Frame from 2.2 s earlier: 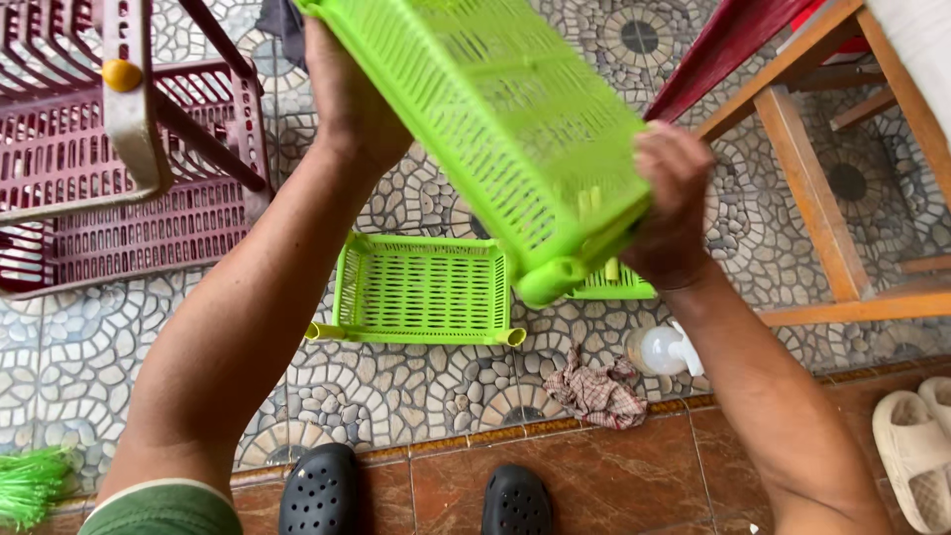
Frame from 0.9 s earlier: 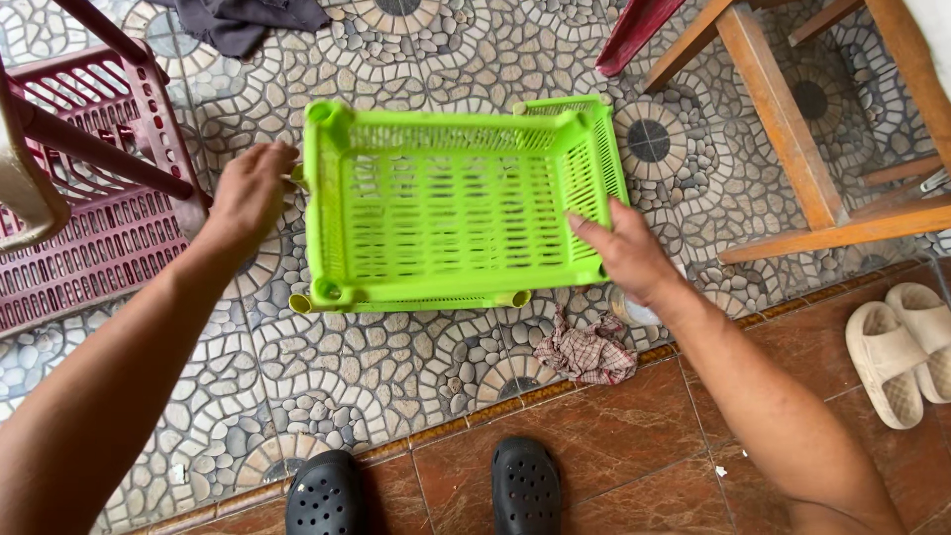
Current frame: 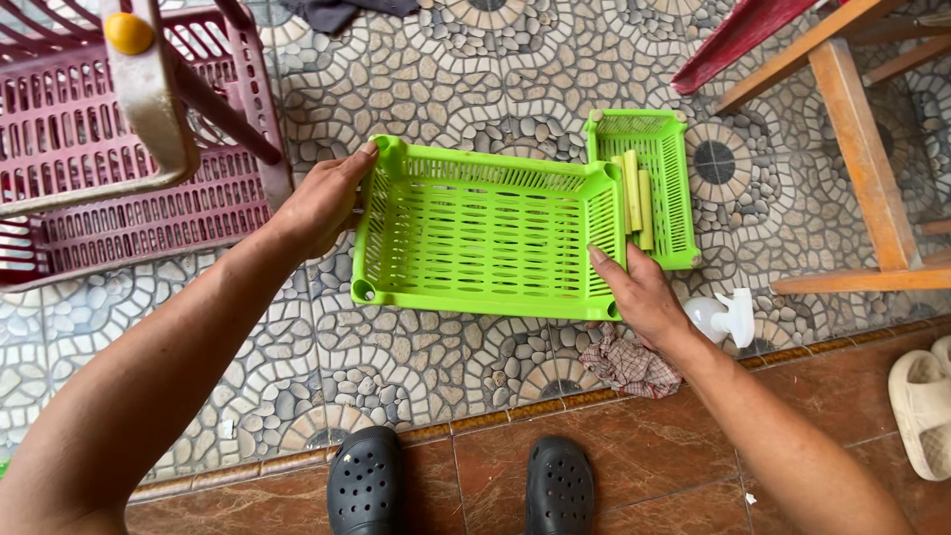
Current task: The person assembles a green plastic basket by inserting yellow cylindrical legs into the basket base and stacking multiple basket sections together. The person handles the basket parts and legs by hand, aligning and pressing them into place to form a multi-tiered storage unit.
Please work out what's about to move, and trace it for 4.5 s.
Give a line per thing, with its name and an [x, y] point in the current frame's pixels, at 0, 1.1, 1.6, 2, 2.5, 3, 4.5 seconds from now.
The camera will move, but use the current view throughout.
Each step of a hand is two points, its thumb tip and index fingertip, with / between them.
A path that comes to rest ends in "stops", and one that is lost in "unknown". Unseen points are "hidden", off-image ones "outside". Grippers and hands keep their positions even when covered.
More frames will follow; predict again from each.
green plastic basket: [487, 232] [489, 232] [490, 233] [485, 234] [483, 234] [482, 238] [494, 191]
left hand: [367, 145]/[391, 171] [377, 146]/[394, 169] [378, 144]/[397, 169] [375, 147]/[389, 171] [374, 150]/[385, 168] [368, 154]/[384, 168] [385, 253]/[374, 216]
right hand: [593, 255]/[579, 251] [598, 252]/[581, 256] [645, 196]/[625, 200] [629, 170]/[607, 172] [614, 176]/[598, 188] [616, 172]/[596, 183] [623, 256]/[597, 250]

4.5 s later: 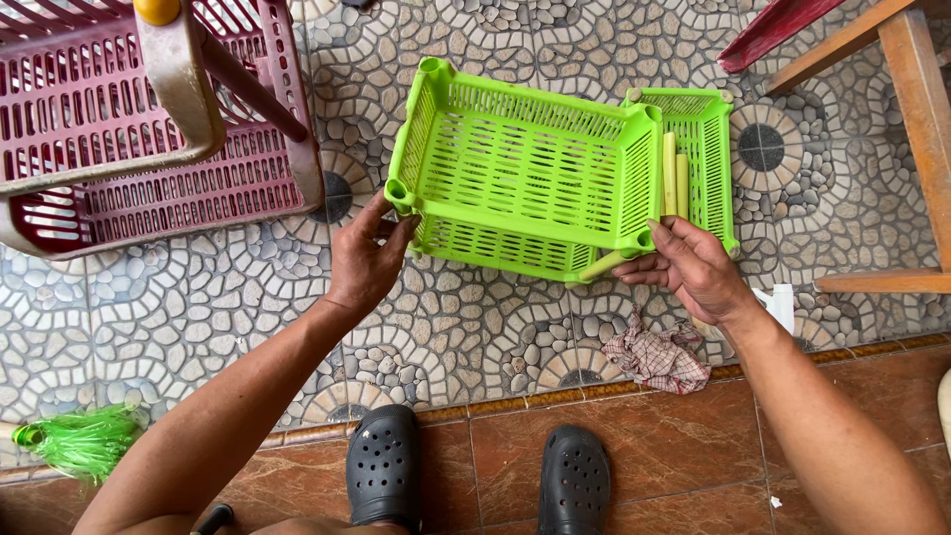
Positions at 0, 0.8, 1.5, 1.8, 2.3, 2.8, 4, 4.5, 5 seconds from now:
green plastic basket: [528, 160] [532, 136] [533, 135] [530, 136] [520, 171] [523, 176] [519, 233] [518, 273] [513, 272]
green basket with yellow legs: [498, 250] [514, 230] [514, 231] [512, 231] hidden hidden hidden [521, 170] [523, 175]
left hand: [414, 222]/[404, 184] [416, 194]/[407, 153] [419, 193]/[410, 161] [418, 198]/[407, 163] [386, 213]/[406, 224] [402, 224]/[412, 231] [425, 154]/[433, 138] [416, 289]/[437, 202] [424, 284]/[443, 209]
right hand: [660, 233]/[632, 226] [672, 211]/[640, 211] [654, 207]/[642, 212] [653, 212]/[639, 214] [627, 244]/[612, 230] [628, 255]/[620, 237] [647, 180]/[620, 174] [618, 301]/[611, 230] [621, 303]/[621, 226]

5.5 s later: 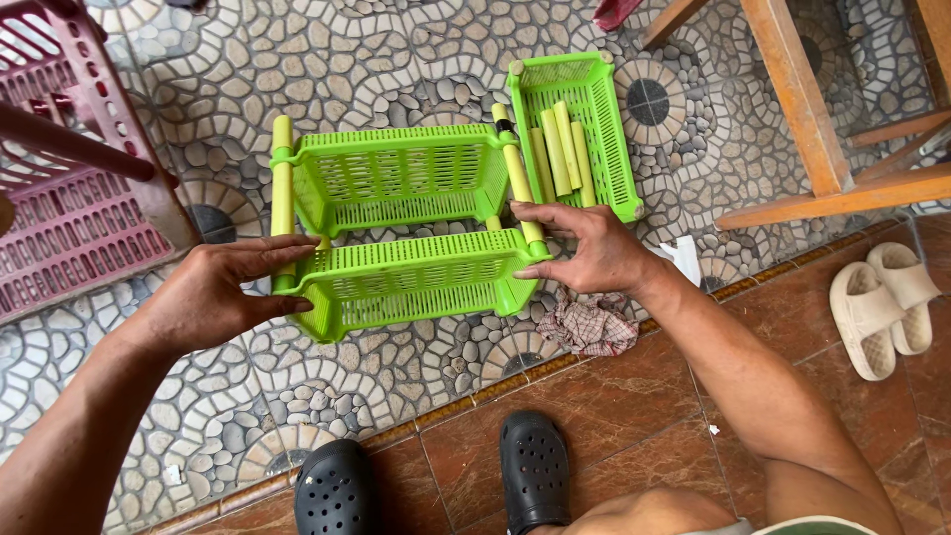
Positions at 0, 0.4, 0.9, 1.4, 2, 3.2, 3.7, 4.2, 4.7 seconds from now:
green plastic basket: [412, 282] [412, 284] [405, 277] [401, 273] [395, 272] [395, 135] [372, 121] [389, 133] [387, 115]
green basket with yellow legs: [398, 178] [382, 178] [393, 164] [392, 162] [388, 158] [406, 241] [379, 236] [403, 255] [405, 230]
left hand: [309, 312]/[315, 248] [295, 324]/[292, 224] [304, 311]/[300, 217] [301, 310]/[294, 220] [291, 303]/[288, 215] [215, 71]/[284, 91] [147, 138]/[282, 177] [199, 115]/[281, 181] [189, 137]/[283, 185]
right hand: [526, 280]/[515, 214] [526, 288]/[506, 211] [523, 292]/[503, 218] [518, 283]/[503, 219] [507, 298]/[490, 209] [573, 162]/[514, 177] [542, 120]/[481, 132] [562, 102]/[499, 147] [562, 100]/[506, 123]

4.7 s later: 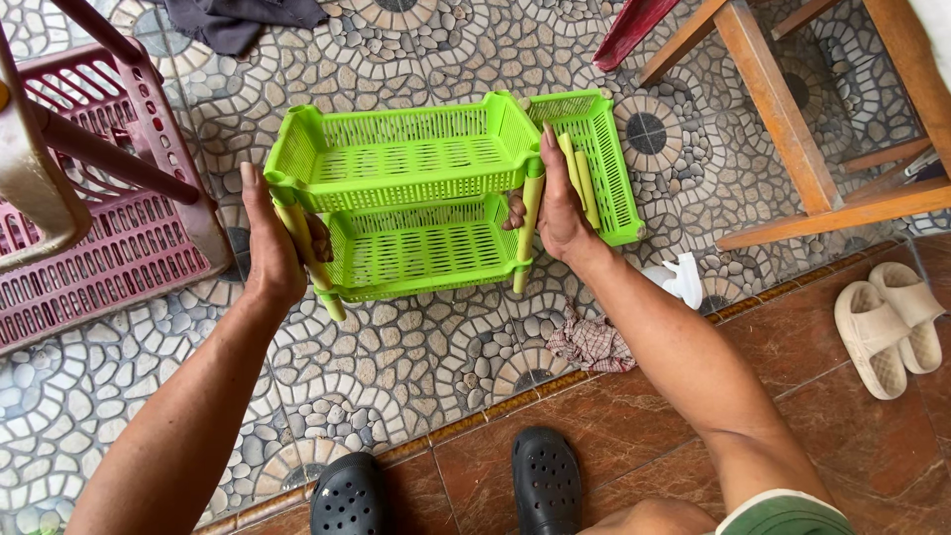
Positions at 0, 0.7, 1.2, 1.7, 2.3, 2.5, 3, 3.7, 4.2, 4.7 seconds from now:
green plastic basket: [404, 153] [409, 156] [409, 157] [410, 154] [415, 155] [425, 159] [409, 152] [403, 152] [406, 139] [422, 247]
green basket with yellow legs: [419, 253] [421, 257] [417, 254] [423, 250] [416, 255] [427, 254] [418, 250] [413, 246] [415, 237] [408, 212]
left hand: [239, 175]/[313, 217] [263, 168]/[313, 192] [271, 171]/[294, 169] [275, 176]/[287, 169] [282, 174]/[321, 193] [298, 173]/[323, 185] [278, 173]/[301, 175] [273, 184]/[287, 165] [282, 162]/[290, 157] [275, 216]/[313, 225]
right hand: [554, 135]/[508, 158] [543, 151]/[511, 178] [554, 143]/[506, 164] [546, 149]/[514, 172] [561, 127]/[503, 161] [560, 147]/[524, 168] [550, 140]/[508, 166] [553, 139]/[500, 164] [539, 124]/[504, 148] [540, 211]/[507, 206]

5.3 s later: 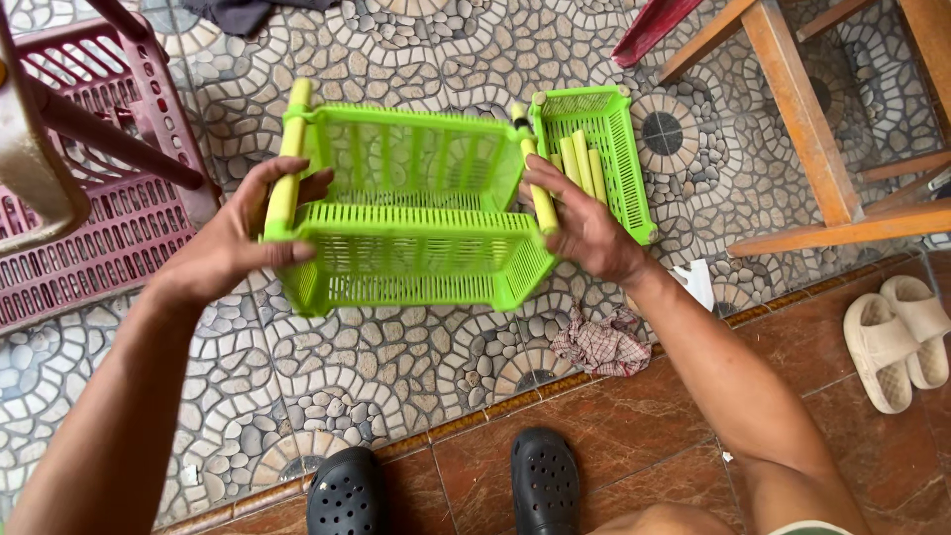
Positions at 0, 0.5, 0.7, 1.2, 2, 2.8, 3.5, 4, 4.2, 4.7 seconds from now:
green plastic basket: [409, 260] [418, 303] [404, 320] [405, 350] [360, 325] [374, 324] [435, 319] [430, 281] [436, 280] [441, 284]
green basket with yellow legs: [409, 158] [419, 198] [430, 215] [450, 257] [410, 206] [423, 217] [434, 214] hidden hidden hidden
left hand: [308, 256]/[302, 166] [326, 343]/[325, 243] [302, 337]/[312, 247] [290, 333]/[315, 256] [259, 317]/[269, 235] [260, 296]/[269, 219] [317, 246]/[336, 208] [331, 191]/[363, 214] [337, 200]/[369, 213] [346, 234]/[359, 209]
right hand: [548, 241]/[528, 176] [533, 330]/[529, 260] [531, 368]/[515, 297] [521, 366]/[477, 298] [516, 406]/[480, 302] [506, 380]/[484, 319] [568, 284]/[545, 256] [530, 126]/[517, 131] [500, 142]/[502, 113] [452, 135]/[459, 120]

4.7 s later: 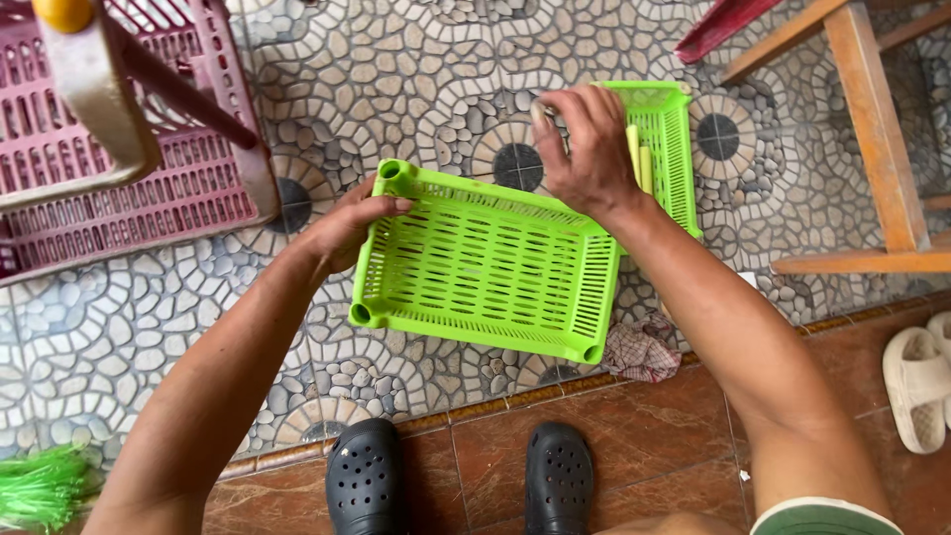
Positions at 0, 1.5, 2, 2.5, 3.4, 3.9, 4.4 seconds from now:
green plastic basket: [487, 267] [465, 204] [456, 203] [456, 203] [473, 201] [486, 189] [486, 189]
yellow cylindrical leg: [633, 153] [633, 153] [633, 153] [633, 153] [633, 153] [633, 153] [653, 148]
left hand: [404, 208]/[415, 183] [359, 161]/[374, 140] [356, 153]/[377, 145] [330, 164]/[345, 121] [354, 260]/[359, 261] [288, 292]/[280, 287] [474, 281]/[460, 222]
right hand: [530, 119]/[536, 103] [541, 33]/[551, 14] [520, 192]/[528, 147] [274, 244]/[262, 174] [658, 120]/[661, 102] [630, 187]/[669, 146] [634, 181]/[652, 171]

